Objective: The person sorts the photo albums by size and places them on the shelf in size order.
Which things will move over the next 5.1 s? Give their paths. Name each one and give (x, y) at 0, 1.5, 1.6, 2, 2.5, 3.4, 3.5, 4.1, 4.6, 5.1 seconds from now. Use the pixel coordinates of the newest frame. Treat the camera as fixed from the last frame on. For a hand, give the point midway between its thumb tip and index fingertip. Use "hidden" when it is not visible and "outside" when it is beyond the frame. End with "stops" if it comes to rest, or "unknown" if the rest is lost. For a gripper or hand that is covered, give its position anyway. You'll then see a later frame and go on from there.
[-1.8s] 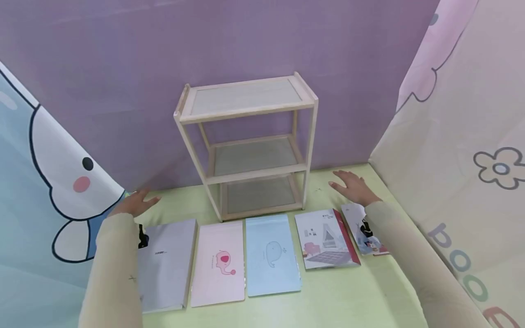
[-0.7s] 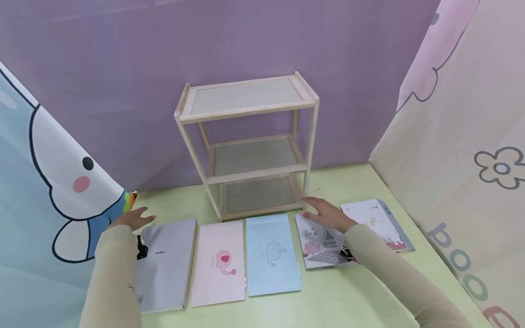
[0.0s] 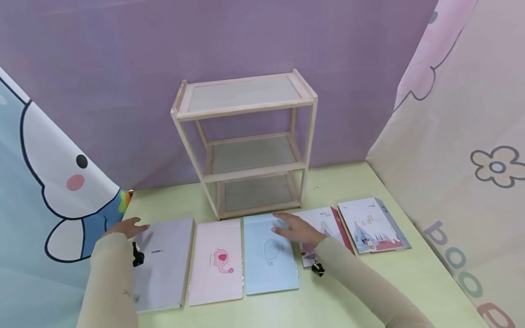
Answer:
left hand: (142, 223) (140, 237) stops
right hand: (271, 222) (212, 241) (211, 242) (201, 246) (194, 251) (192, 249) (191, 249) (184, 257) (183, 260) (183, 263)

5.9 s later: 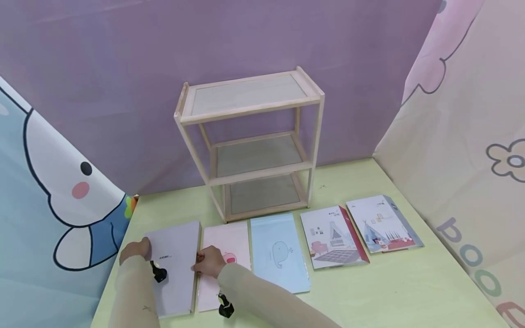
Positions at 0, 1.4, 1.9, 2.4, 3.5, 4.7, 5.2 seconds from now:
large white photo album: (172, 269) (172, 268) (168, 268) (168, 262) (181, 259) (189, 254) (187, 251)
right hand: (191, 269) (189, 268) (185, 261) (187, 252) (203, 252) (211, 252) (211, 250)

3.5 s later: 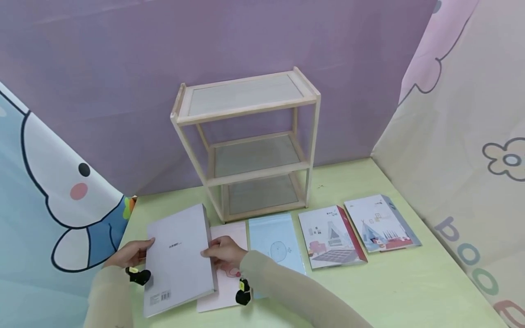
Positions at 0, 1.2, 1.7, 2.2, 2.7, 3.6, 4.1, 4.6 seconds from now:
large white photo album: (179, 260) (186, 255) (184, 252) (191, 241) (208, 234) (242, 222) (250, 211) (251, 198)
left hand: (155, 244) (156, 236) (153, 234) unknown
right hand: (201, 253) (209, 252) (209, 250) (219, 238) (238, 230) (277, 218) (288, 209) (290, 200)

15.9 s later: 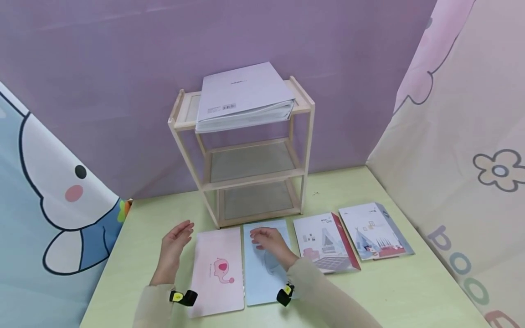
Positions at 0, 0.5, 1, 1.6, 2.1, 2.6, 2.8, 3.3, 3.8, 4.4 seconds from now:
left hand: (188, 225) (191, 236) (187, 243) (188, 248) (191, 249) (191, 250) stops
right hand: (250, 236) (241, 250) (236, 258) (229, 265) (231, 265) stops

